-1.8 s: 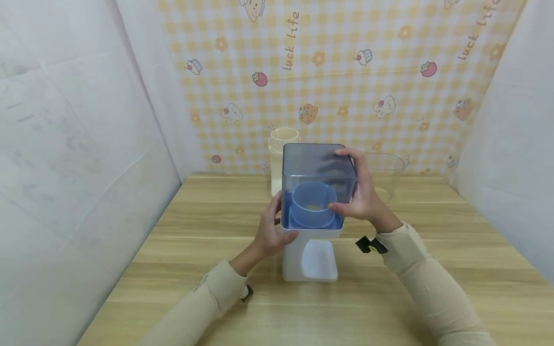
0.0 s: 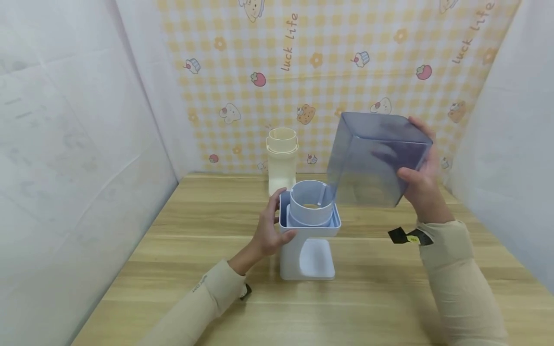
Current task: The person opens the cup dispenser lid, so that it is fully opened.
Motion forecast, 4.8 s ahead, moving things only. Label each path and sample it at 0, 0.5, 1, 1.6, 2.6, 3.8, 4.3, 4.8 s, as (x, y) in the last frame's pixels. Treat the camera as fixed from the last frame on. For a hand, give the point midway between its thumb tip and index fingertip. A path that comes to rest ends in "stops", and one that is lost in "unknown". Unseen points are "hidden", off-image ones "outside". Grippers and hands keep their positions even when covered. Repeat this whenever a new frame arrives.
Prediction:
translucent gray square dispenser lid: (377, 158) (395, 165) (400, 176) (398, 188) (385, 203) stops
right hand: (402, 143) (420, 150) (422, 160) (414, 179) (402, 196) (407, 199) (412, 199) (414, 197)

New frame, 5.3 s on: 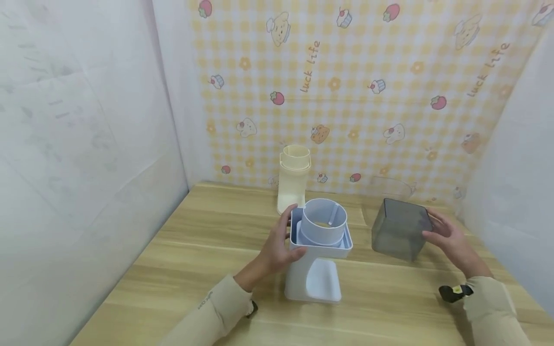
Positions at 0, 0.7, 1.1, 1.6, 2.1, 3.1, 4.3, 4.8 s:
light blue cup dispenser base: (318, 252) (319, 254) (318, 251) (318, 249) (317, 245) (323, 246) (327, 245) (330, 237)
left hand: (299, 226) (298, 228) (297, 224) (297, 222) (297, 220) (302, 220) (284, 216) (279, 222)
right hand: (426, 223) (431, 222) (435, 211) (401, 215) (376, 222) (355, 225) (353, 230) (355, 226)

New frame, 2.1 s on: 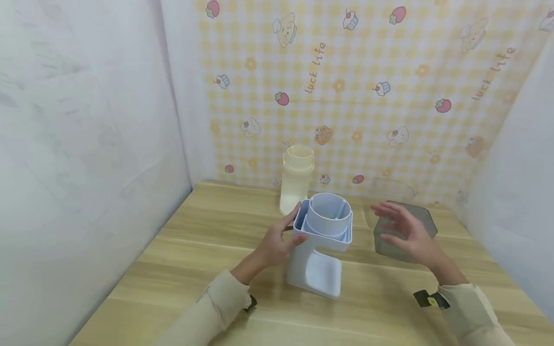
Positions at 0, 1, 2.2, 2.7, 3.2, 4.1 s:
light blue cup dispenser base: (320, 245) (326, 246) (330, 245) (333, 237) (337, 227) hidden
left hand: (300, 219) (305, 219) (288, 215) (282, 222) (286, 225) unknown
right hand: (380, 223) (358, 226) (356, 231) (358, 227) (358, 219) unknown

